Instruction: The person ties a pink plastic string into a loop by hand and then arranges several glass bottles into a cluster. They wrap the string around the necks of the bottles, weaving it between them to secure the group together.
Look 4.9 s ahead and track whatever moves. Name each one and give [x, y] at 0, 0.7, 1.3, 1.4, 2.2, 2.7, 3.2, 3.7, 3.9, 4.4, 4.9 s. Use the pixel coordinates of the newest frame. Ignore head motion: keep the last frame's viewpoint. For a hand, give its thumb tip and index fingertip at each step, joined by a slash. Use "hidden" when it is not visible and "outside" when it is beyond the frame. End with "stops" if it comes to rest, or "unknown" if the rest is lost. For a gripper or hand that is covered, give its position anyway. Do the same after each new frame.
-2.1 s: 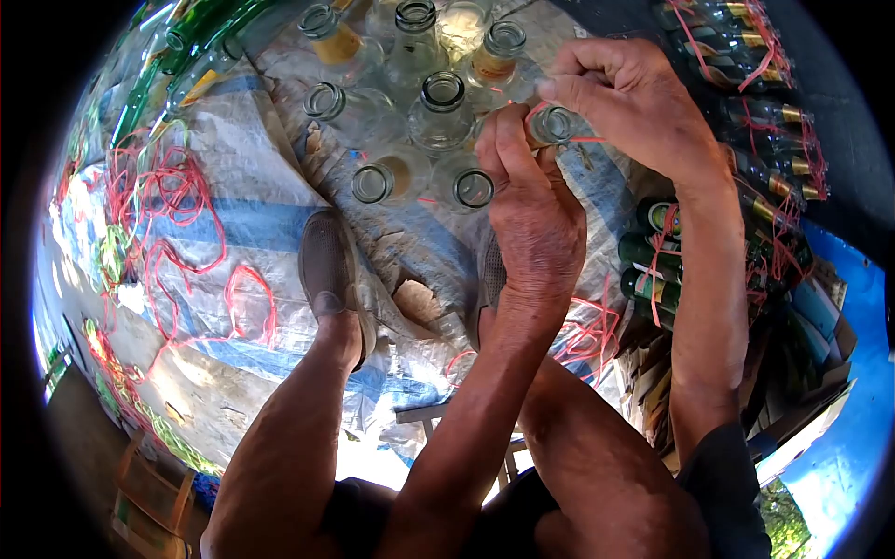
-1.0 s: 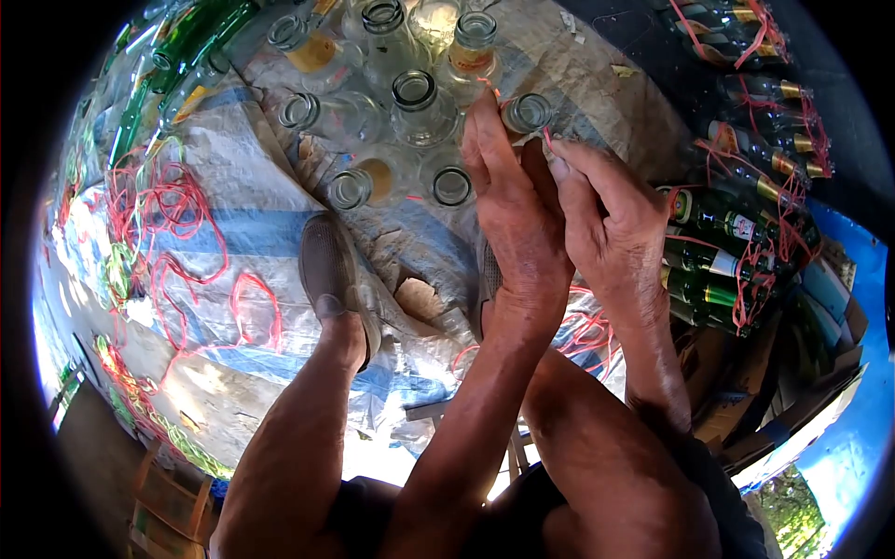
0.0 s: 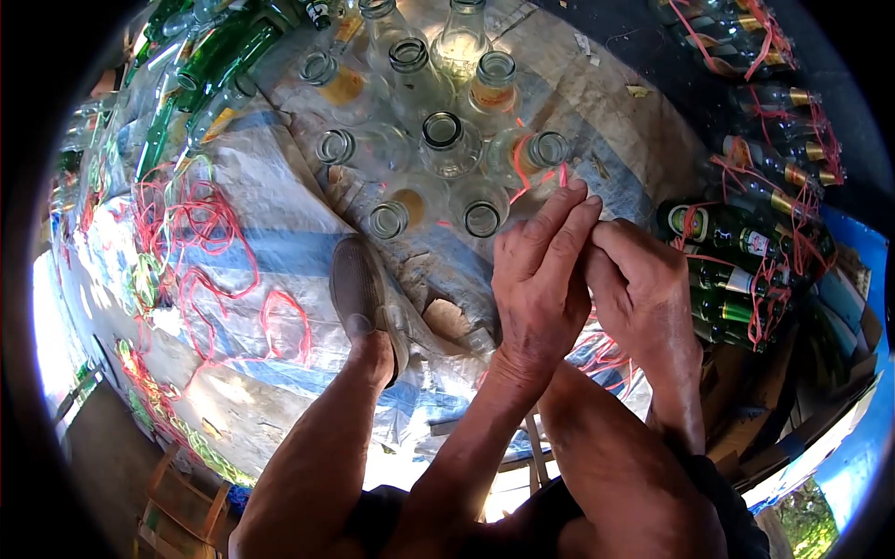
pink plastic string: [562, 176] [618, 256] [600, 268] [599, 269] [544, 215] [537, 185] [356, 159] [327, 201] [332, 192] [339, 191] [342, 184]
left hand: [582, 242]/[591, 202] [568, 240]/[570, 230] [546, 254]/[539, 245] [547, 256]/[539, 246] [462, 261]/[481, 252] [437, 260]/[468, 251] [435, 265]/[461, 254] [412, 265]/[446, 255] [413, 260]/[447, 254] [410, 254]/[447, 254] [411, 250]/[447, 253]
right hand: [597, 251]/[594, 241] [690, 269]/[689, 254] [713, 277]/[707, 267] [707, 274]/[701, 263] [665, 183]/[659, 167] [685, 105]/[698, 118] outside [296, 36]/[321, 26] [313, 28]/[334, 16] [326, 15]/[352, 6] outside

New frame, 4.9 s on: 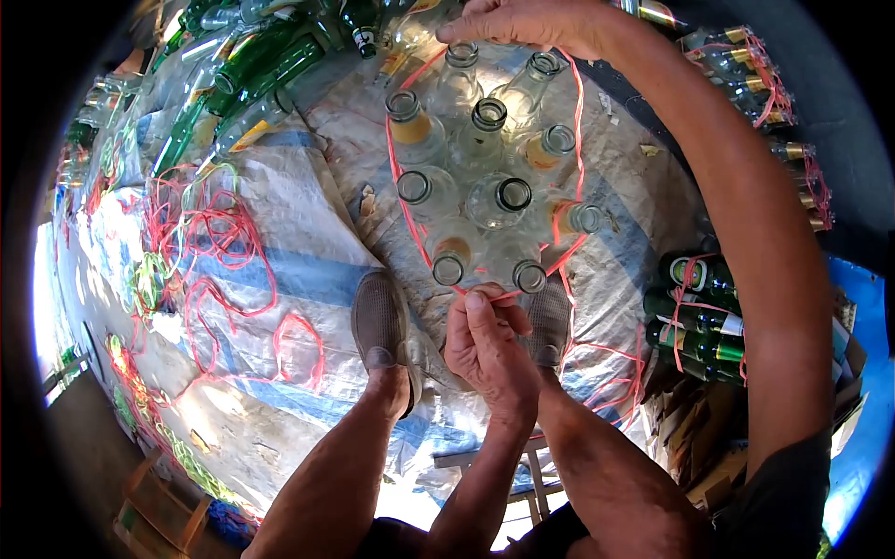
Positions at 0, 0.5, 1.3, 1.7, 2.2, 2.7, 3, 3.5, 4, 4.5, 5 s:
pink plastic string: [413, 226] [414, 233] [477, 283] [482, 283] [565, 259] [565, 257] [567, 257] [566, 256] [565, 256] [568, 257] [557, 267]
left hand: [470, 294]/[501, 299] [465, 283]/[499, 289] [471, 298]/[502, 292] [594, 291]/[544, 244] [590, 235]/[555, 204] [593, 233]/[561, 205] [592, 238]/[557, 204] [585, 240]/[554, 202] [581, 237]/[558, 203] [585, 242]/[553, 203] [585, 257]/[564, 222]
right hand: [441, 36]/[471, 46] [477, 41]/[488, 57] [593, 132]/[591, 138] [613, 184]/[611, 183] [608, 218]/[608, 211] [610, 235]/[611, 225] [606, 245]/[609, 232] [607, 259]/[607, 242] [608, 292]/[603, 270] [586, 293]/[588, 281] [569, 238]/[569, 229]

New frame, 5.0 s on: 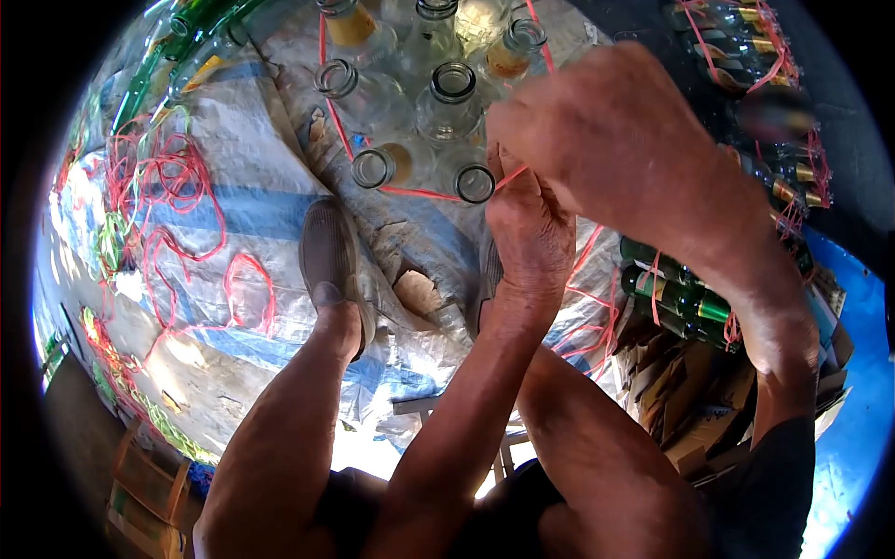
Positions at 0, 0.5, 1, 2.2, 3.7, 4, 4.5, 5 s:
pink plastic string: [512, 176] [523, 169] [526, 169] [522, 170] [506, 177] [429, 196] stops
left hand: [554, 179]/[530, 137] [550, 155]/[516, 113] [550, 155]/[512, 110] [554, 198]/[514, 145] [504, 191]/[506, 198] [499, 193]/[499, 194] [500, 196]/[504, 210] [499, 198]/[507, 204]
right hand: [528, 141]/[528, 128] [543, 101]/[577, 112] [555, 97]/[566, 99] [578, 185]/[573, 196] [540, 164]/[519, 143] [525, 162]/[519, 159] [524, 174]/[523, 165] [527, 161]/[511, 149]

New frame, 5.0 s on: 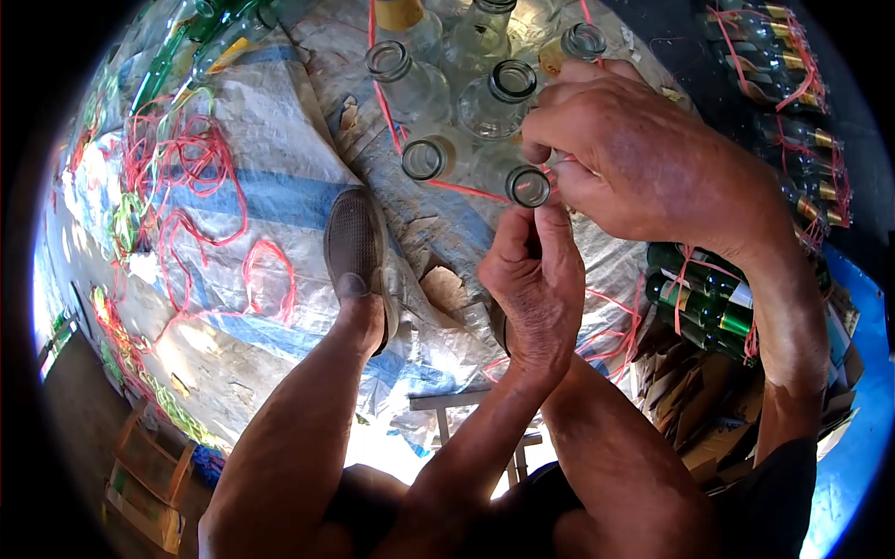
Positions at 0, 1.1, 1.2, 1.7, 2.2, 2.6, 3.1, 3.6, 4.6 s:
pink plastic string: [475, 191] [553, 152] [553, 148] [562, 143] [562, 131] [561, 115] [521, 104] [510, 109] [481, 191]
left hand: [547, 200]/[554, 206] [550, 197]/[571, 192] [553, 197]/[577, 195] [561, 185]/[588, 189] [563, 183]/[591, 181] [567, 185]/[592, 183] [569, 180]/[596, 186] [575, 185]/[598, 197] [572, 193]/[590, 234]
right hand: [581, 165]/[565, 151] [575, 123]/[570, 109] [569, 125]/[554, 105] [593, 104]/[567, 81] [612, 107]/[572, 71] [579, 93]/[537, 48] [549, 108]/[512, 39] [539, 102]/[490, 47] [521, 100]/[520, 88]

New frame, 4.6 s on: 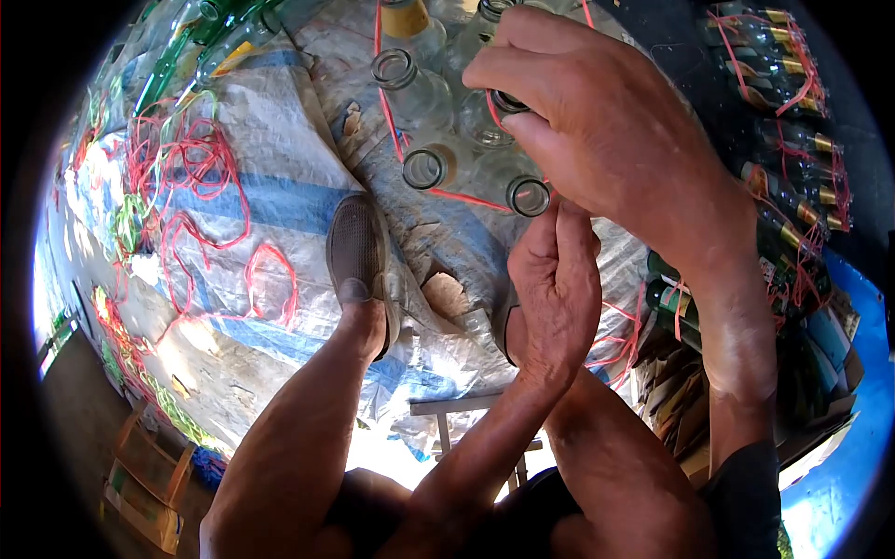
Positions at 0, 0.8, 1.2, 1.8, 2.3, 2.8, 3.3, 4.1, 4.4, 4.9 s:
pink plastic string: [482, 200] [542, 145] [538, 146] [559, 163] [577, 166] [546, 160] [551, 153] [551, 142] [547, 142] [543, 143]
left hand: [572, 201]/[590, 242] [552, 235]/[563, 224] [544, 240]/[558, 228] [548, 256]/[556, 252] [544, 189]/[517, 198] [495, 148]/[474, 155] [493, 172]/[489, 166] [475, 198]/[520, 171] [473, 206]/[516, 167] [470, 222]/[499, 181]
right hand: [522, 110]/[521, 98] [581, 152]/[540, 74] [586, 183]/[571, 126] [584, 186]/[583, 142] [595, 190]/[594, 157] [585, 180]/[589, 147] [572, 178]/[576, 149] [582, 181]/[584, 145] [590, 181]/[586, 148] [568, 180]/[567, 145]

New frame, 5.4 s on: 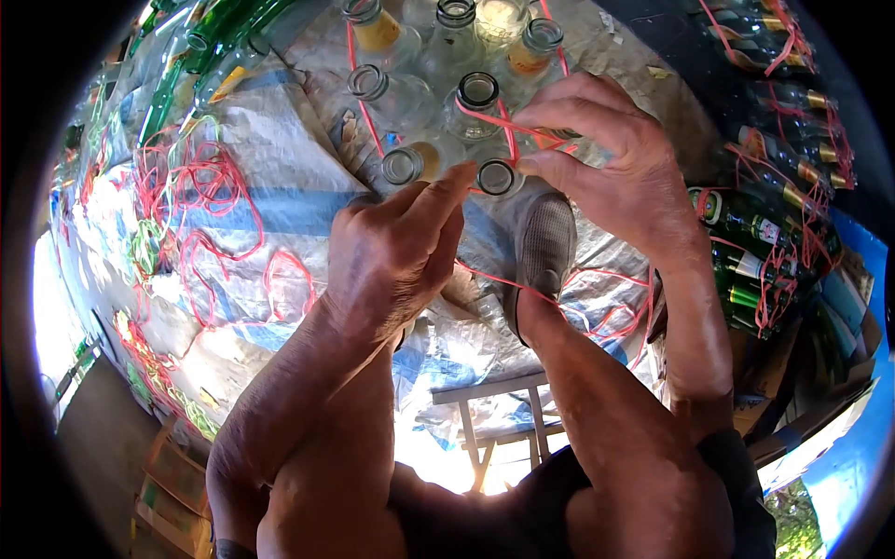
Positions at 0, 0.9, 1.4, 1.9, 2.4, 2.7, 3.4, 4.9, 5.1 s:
pink plastic string: [509, 131] [503, 128] [505, 133] [471, 185] [471, 180] [467, 181] [467, 180] [457, 174] [456, 173]
left hand: [454, 205]/[468, 169] [449, 209]/[457, 176] [447, 214]/[445, 211] [461, 200]/[470, 207] [466, 185]/[471, 195] [460, 180]/[468, 192] [454, 174]/[466, 199] [459, 182]/[472, 198] [460, 183]/[473, 199]
right hand: [529, 159]/[531, 122] [526, 163]/[523, 118] [526, 165]/[517, 127] [539, 161]/[515, 131] [484, 162]/[451, 161] [490, 151]/[456, 160] [484, 145]/[453, 166] [468, 133]/[477, 147] [461, 147]/[474, 153]

